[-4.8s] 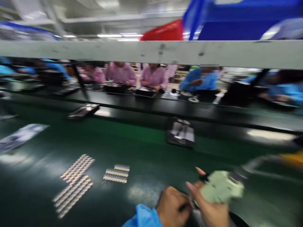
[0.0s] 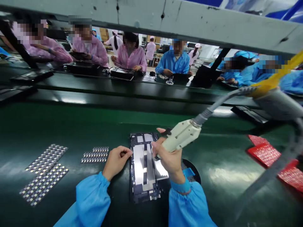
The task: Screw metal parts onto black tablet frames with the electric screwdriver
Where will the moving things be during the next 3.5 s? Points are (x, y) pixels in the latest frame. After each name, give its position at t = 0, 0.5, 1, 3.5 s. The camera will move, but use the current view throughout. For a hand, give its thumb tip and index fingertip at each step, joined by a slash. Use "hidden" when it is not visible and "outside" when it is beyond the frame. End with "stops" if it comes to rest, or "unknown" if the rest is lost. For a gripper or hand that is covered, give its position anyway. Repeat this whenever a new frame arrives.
white electric screwdriver: (180, 137) (143, 129) (140, 130) (198, 151)
left hand: (132, 151)/(132, 153) (132, 151)/(130, 147) (130, 150)/(130, 146) (115, 152)/(113, 150)
right hand: (152, 141)/(159, 129) (125, 136)/(129, 126) (123, 137)/(127, 127) (179, 149)/(182, 146)

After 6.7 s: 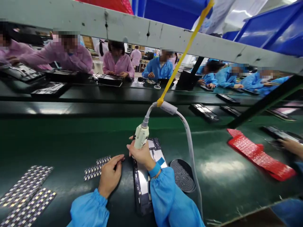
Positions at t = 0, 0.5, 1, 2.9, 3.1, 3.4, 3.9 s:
white electric screwdriver: (141, 137) (146, 136) (146, 139) (141, 143) (143, 145) (156, 137) (177, 153)
black tablet frame: (148, 177) (149, 176) (150, 176) (152, 180) (152, 180) (152, 180) (143, 143)
left hand: (121, 160)/(125, 156) (139, 180)/(146, 177) (144, 188)/(151, 184) (146, 146)/(142, 130) (147, 146)/(142, 130) (136, 174)/(136, 164) (144, 166)/(147, 158)
right hand: (128, 145)/(130, 140) (130, 143)/(132, 137) (130, 147)/(132, 139) (128, 152)/(133, 150) unknown

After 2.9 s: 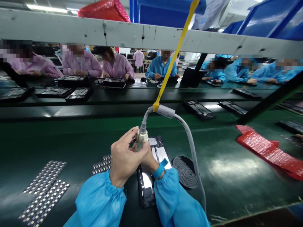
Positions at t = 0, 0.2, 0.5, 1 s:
white electric screwdriver: (142, 140) (142, 141) (155, 134) (177, 148)
black tablet frame: (151, 173) (151, 173) (151, 173) (145, 141)
left hand: (145, 141)/(141, 127) (146, 142)/(141, 126) (136, 168)/(136, 158) (147, 162)/(150, 155)

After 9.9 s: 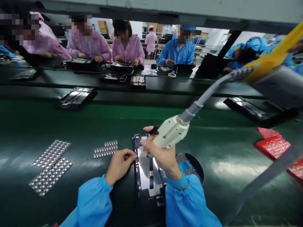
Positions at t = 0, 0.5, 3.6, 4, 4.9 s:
white electric screwdriver: (170, 133) (147, 134) (205, 145) (181, 134) (149, 129)
left hand: (137, 155)/(136, 157) (135, 153)/(135, 149) (117, 148)/(117, 143) (128, 149)/(128, 150) (130, 159)/(138, 157)
right hand: (142, 140)/(146, 129) (127, 140)/(131, 131) (186, 143)/(189, 139) (154, 138)/(158, 129) (131, 134)/(135, 127)

